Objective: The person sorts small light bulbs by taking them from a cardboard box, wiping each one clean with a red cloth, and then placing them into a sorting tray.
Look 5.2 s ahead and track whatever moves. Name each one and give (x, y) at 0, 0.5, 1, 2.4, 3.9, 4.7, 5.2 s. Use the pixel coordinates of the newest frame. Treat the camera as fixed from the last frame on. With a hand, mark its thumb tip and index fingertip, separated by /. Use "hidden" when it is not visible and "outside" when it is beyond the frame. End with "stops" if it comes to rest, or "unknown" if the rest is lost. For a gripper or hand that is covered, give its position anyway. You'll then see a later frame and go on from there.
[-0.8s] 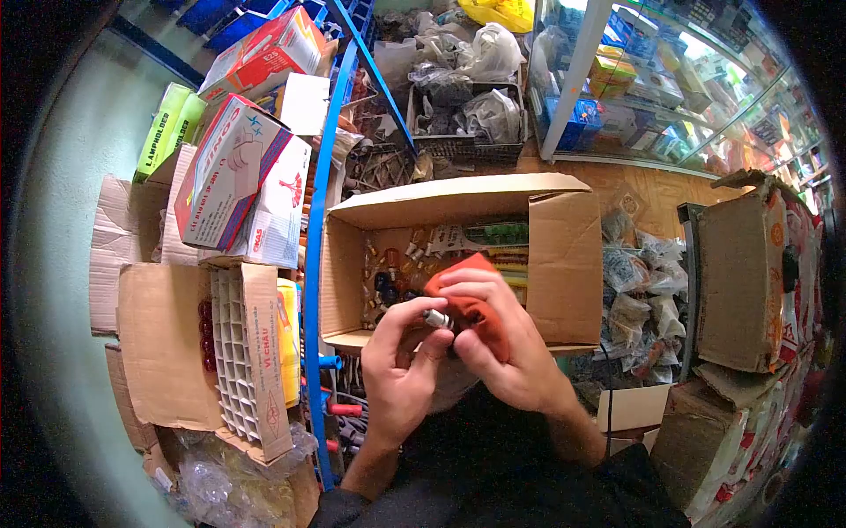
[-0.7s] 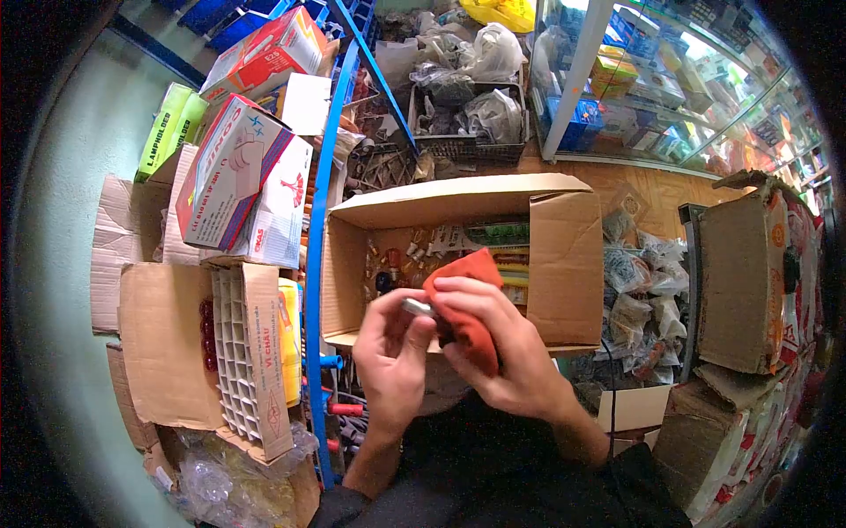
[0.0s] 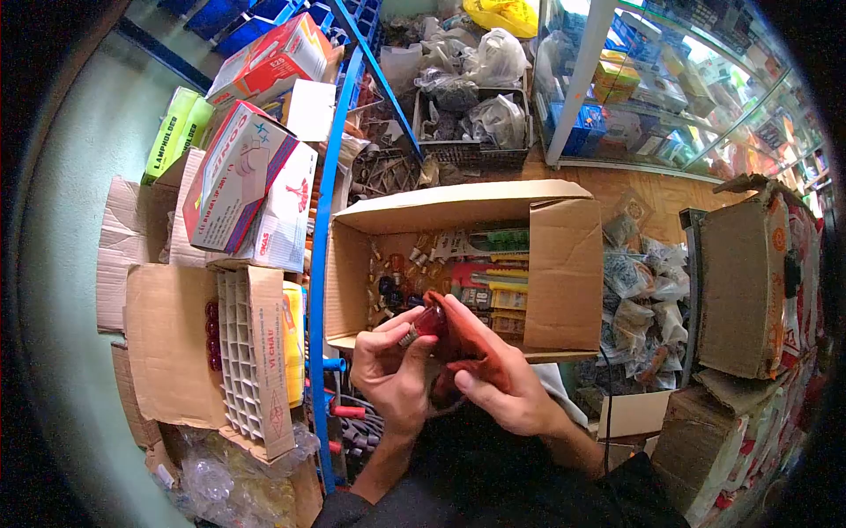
red cloth: (463, 351) (472, 345) (462, 343) (478, 347) (471, 360) (492, 343) (484, 350)
small red light bulb: (428, 321) (429, 318) (428, 323) (441, 311) (389, 286) (407, 254) hidden
left hand: (432, 337)/(404, 331) (433, 330)/(418, 311) (434, 341)/(424, 311) (449, 323)/(430, 288) (399, 294)/(382, 268) (401, 268)/(397, 240) (210, 382)/(191, 362)
right hand: (455, 377)/(449, 298) (466, 365)/(446, 300) (452, 384)/(442, 302) (468, 389)/(460, 291) (500, 361)/(461, 299) (524, 342)/(494, 285) (522, 346)/(489, 278)

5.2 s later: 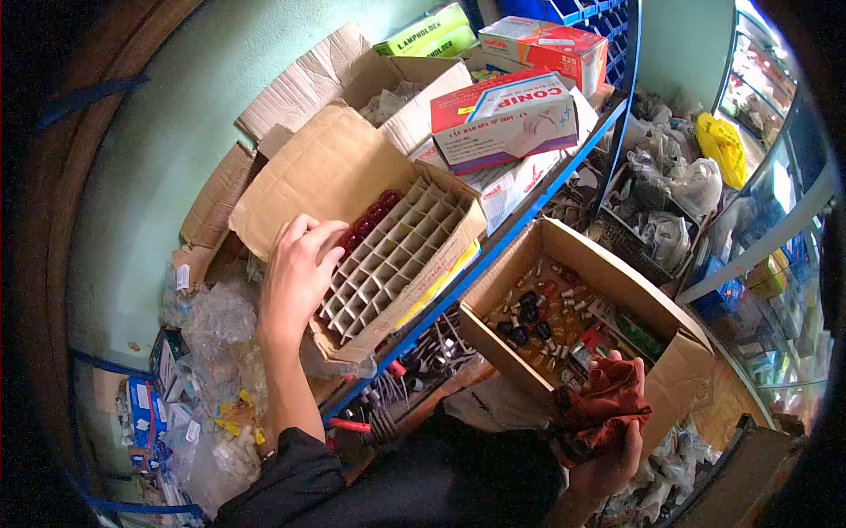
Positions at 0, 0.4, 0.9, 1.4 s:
red cloth: (601, 407) (598, 411) (618, 401) (609, 392)
small red light bulb: (346, 239) (338, 237) (572, 360) (599, 367)
left hand: (340, 253)/(339, 223) (337, 247)/(333, 223) (571, 371)/(589, 328) (599, 383)/(606, 346)
right hand: (636, 421)/(636, 359) (635, 425)/(633, 361) (638, 411)/(646, 365) (577, 413)/(616, 359)

